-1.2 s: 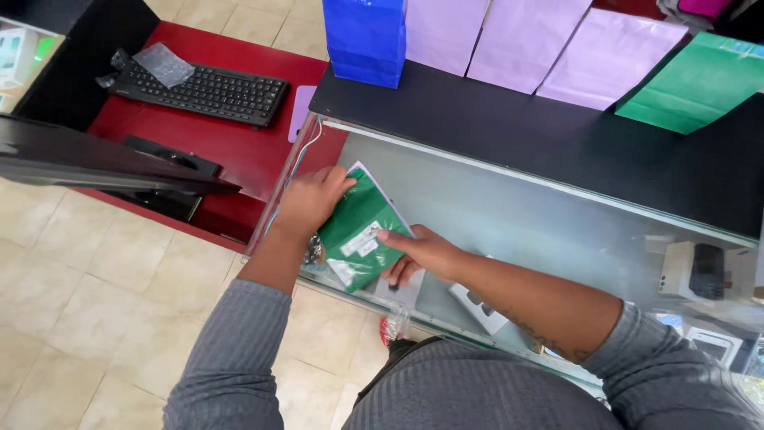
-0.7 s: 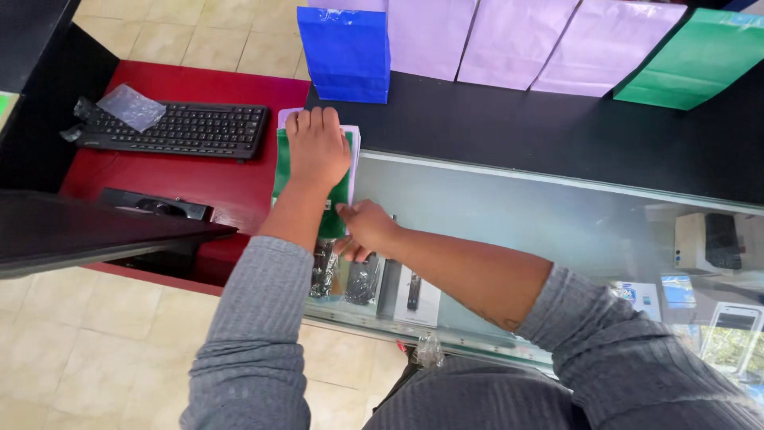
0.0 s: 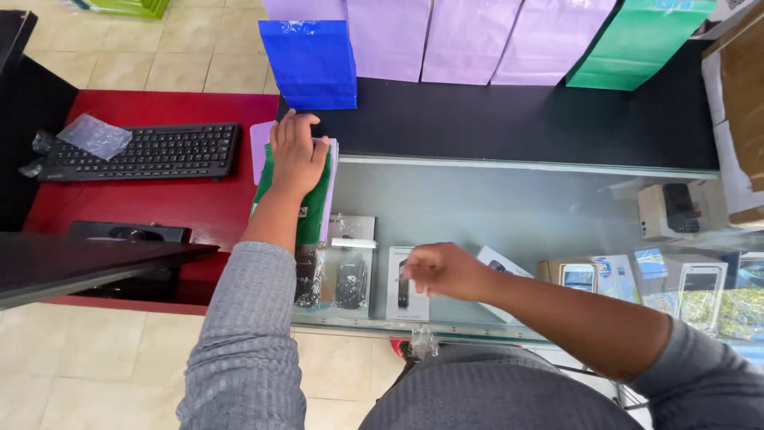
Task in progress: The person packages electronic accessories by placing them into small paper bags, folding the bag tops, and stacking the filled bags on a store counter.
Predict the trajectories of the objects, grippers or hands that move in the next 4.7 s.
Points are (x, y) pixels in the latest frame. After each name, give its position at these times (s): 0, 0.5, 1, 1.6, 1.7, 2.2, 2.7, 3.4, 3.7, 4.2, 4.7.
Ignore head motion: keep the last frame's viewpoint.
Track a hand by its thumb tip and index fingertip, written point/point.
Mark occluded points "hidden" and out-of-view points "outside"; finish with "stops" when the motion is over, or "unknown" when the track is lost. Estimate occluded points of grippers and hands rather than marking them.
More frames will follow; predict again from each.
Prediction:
blue paper bag: (312, 66) (312, 66) (317, 69) (583, 213) (606, 205) (566, 226) (540, 226) (541, 220) (560, 220) (660, 283) (665, 273)
left hand: (327, 140)/(316, 121) (314, 106)/(307, 95) (302, 53)/(264, 18) (582, 171)/(596, 163) (617, 187)/(619, 192) (611, 290)/(633, 263) (595, 301)/(606, 249) (587, 291)/(594, 254) (615, 291)/(618, 260) (722, 278)/(733, 275) (723, 269)/(723, 277)
right hand: (413, 275)/(409, 278) (543, 264)/(535, 274) (564, 273)/(556, 284) (675, 223)/(676, 206) (697, 222)/(698, 207) (673, 270)/(649, 253) (620, 272)/(609, 252) (616, 270)/(614, 266) (647, 270)/(648, 263) (735, 277)/(744, 265) (728, 280)/(731, 264)

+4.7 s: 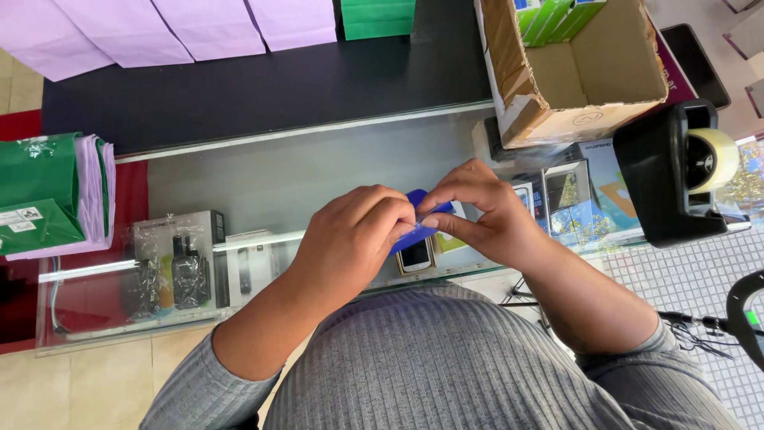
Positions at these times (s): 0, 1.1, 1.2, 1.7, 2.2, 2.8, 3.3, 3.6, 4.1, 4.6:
blue paper bag: (415, 221) (405, 213) (407, 211) (411, 207) (386, 224) (369, 244) (417, 218) (448, 236) (265, 259) (288, 263)
small blue, red and white product box: hidden hidden hidden hidden hidden hidden hidden hidden (507, 189) (493, 194)
strip of clear tape: (418, 223) (212, 318) (205, 327) (242, 315) hidden hidden hidden hidden hidden hidden
left hand: (405, 215)/(403, 223) (193, 304)/(157, 278) (180, 324)/(159, 311) (234, 319)/(232, 316) (224, 319)/(191, 309) (339, 286)/(342, 247) (391, 228)/(363, 162) (433, 292)/(398, 172) (174, 233)/(179, 237) (234, 266)/(220, 227)
right hand: (421, 224)/(420, 207) (438, 190)/(437, 189) (443, 185)/(444, 188) (451, 181)/(449, 180) (406, 216)/(411, 205) (405, 210)/(409, 202) (473, 211)/(441, 223) (505, 179)/(439, 199) (503, 194)/(514, 162) (484, 182)/(494, 155)

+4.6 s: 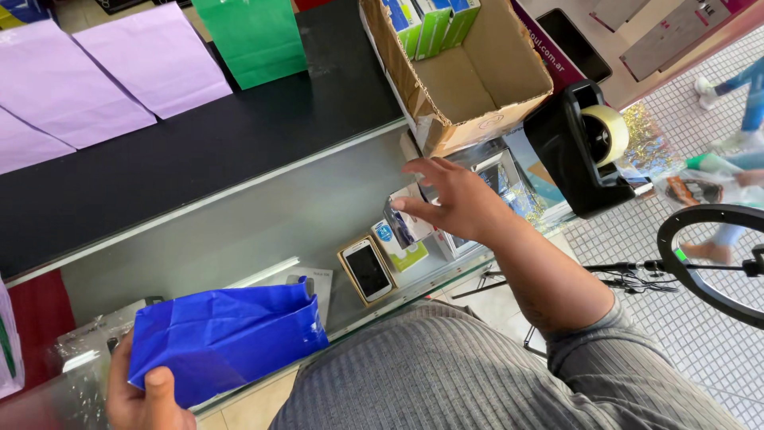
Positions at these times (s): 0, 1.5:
blue paper bag: (227, 340) (244, 327)
left hand: (160, 369)/(142, 326) (177, 348)/(169, 312)
right hand: (395, 208)/(402, 176) (395, 247)/(382, 209)

